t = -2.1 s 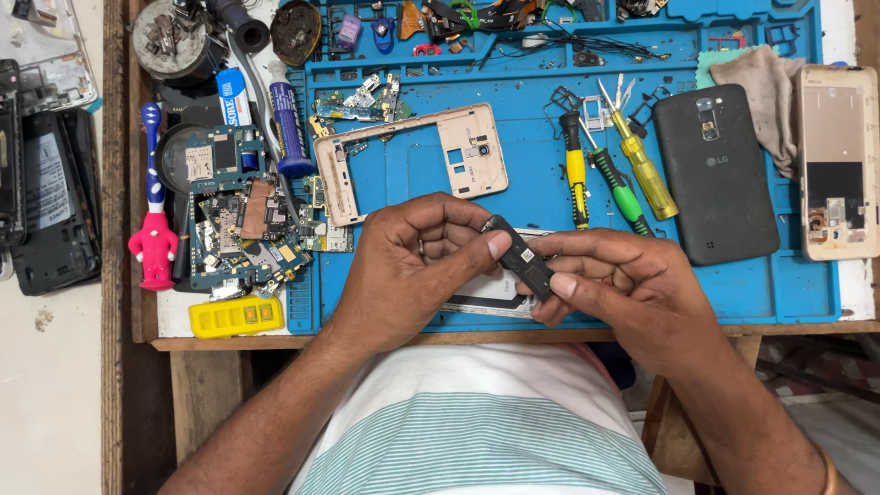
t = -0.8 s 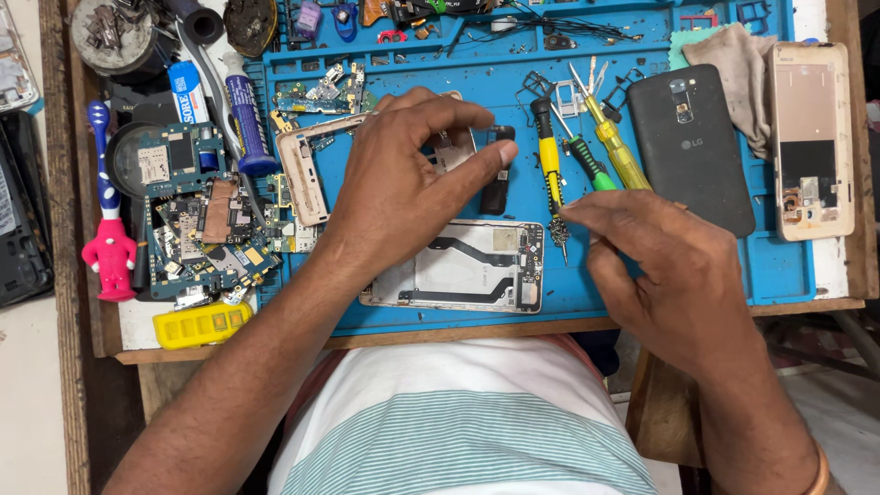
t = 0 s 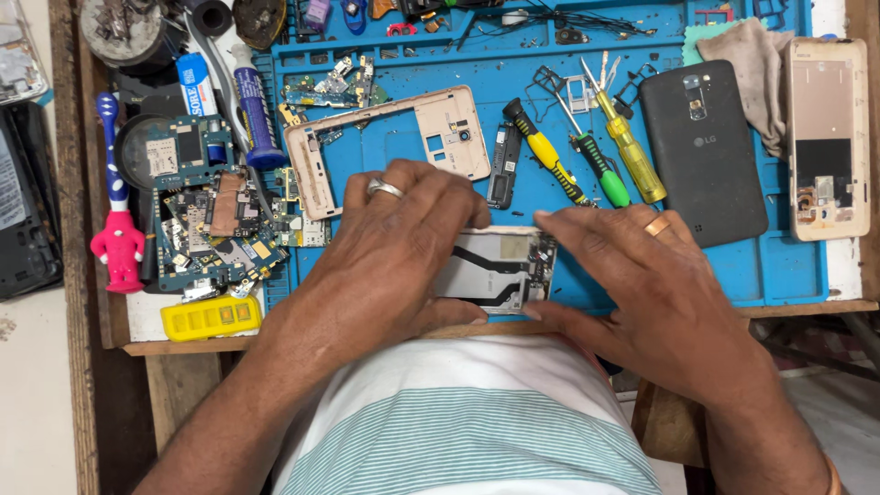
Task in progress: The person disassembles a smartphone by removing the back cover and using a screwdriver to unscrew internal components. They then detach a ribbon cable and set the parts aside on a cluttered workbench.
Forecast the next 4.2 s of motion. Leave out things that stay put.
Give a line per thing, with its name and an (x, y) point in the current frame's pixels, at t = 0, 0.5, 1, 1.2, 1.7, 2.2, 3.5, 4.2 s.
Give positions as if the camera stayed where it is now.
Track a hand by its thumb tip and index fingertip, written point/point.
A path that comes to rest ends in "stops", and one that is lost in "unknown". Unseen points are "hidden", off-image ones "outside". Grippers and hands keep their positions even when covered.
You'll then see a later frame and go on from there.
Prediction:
phone display chassis with silver back: (474, 269) (500, 180) (351, 164) (368, 185) (407, 181) (370, 165) (375, 148) (369, 144)
black ribbon cable: (484, 261) (522, 179) (368, 195) (373, 214) (380, 238) (359, 300) hidden (380, 290)
small black charging circuit board: (540, 268) (594, 229) (402, 281) (395, 295) (388, 290) (381, 273) (383, 260) (378, 260)
left hand: (469, 326)/(472, 222) (443, 269)/(344, 227) (314, 156)/(419, 116) (278, 146)/(431, 118) (301, 166)/(459, 161) (286, 127)/(420, 117) (303, 118)/(424, 105) (283, 106)/(418, 92)
right hand: (533, 314)/(546, 218) (618, 225)/(629, 190) (457, 276)/(490, 184) (480, 231)/(490, 163) (454, 177)/(455, 148) (455, 273)/(467, 268) (406, 307)/(411, 286) (440, 242)/(398, 197)

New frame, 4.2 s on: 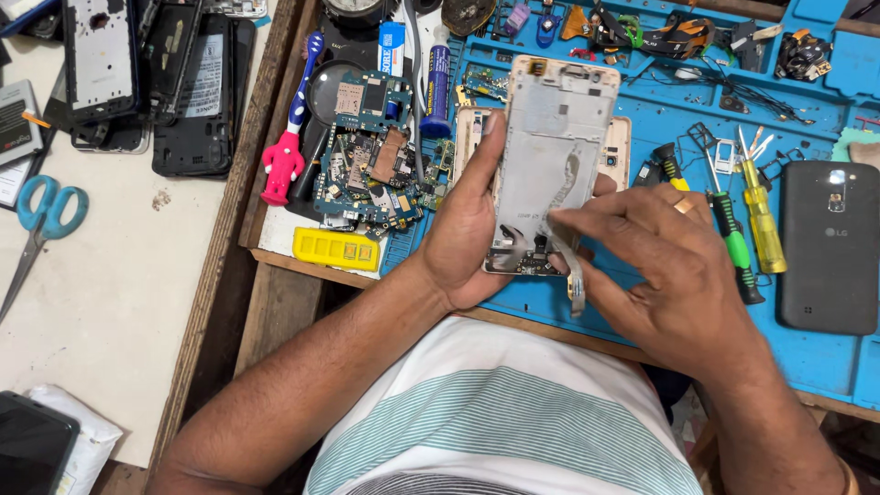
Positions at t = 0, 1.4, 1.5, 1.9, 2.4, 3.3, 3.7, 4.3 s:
phone display chassis with silver back: (553, 165) (514, 148) (516, 150) (523, 163) (541, 164) (557, 174) (583, 228) (573, 266)
black ribbon cable: (573, 275) (586, 198) (590, 199) hidden hidden hidden hidden hidden
small black charging circuit board: (527, 261) (526, 243) (528, 244) (528, 257) (522, 263) (615, 190) (643, 173) (615, 191)
left hand: (490, 117)/(598, 137) (416, 104)/(558, 117) (416, 106)/(558, 121) (433, 112)/(562, 120) (463, 113)/(588, 139) (514, 123)/(609, 151) (588, 200)/(597, 147) (609, 245)/(603, 215)
right hand: (580, 263)/(564, 214) (591, 265)/(609, 202) (586, 258)/(601, 213) (543, 288)/(553, 243) (545, 270)/(554, 256) (654, 194)/(628, 185) (677, 180)/(652, 170) (648, 201)/(636, 168)

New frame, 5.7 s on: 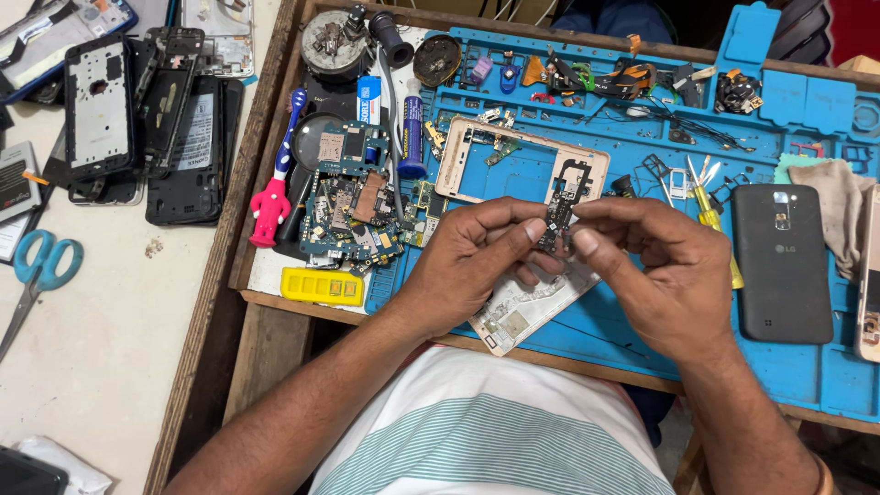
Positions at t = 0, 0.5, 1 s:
small black charging circuit board: (562, 209) (572, 206) (656, 174)
left hand: (535, 228)/(559, 222) (549, 234)/(567, 221) (486, 184)/(484, 106)
right hand: (584, 243)/(584, 210) (582, 248)/(599, 197) (661, 207)/(669, 161)

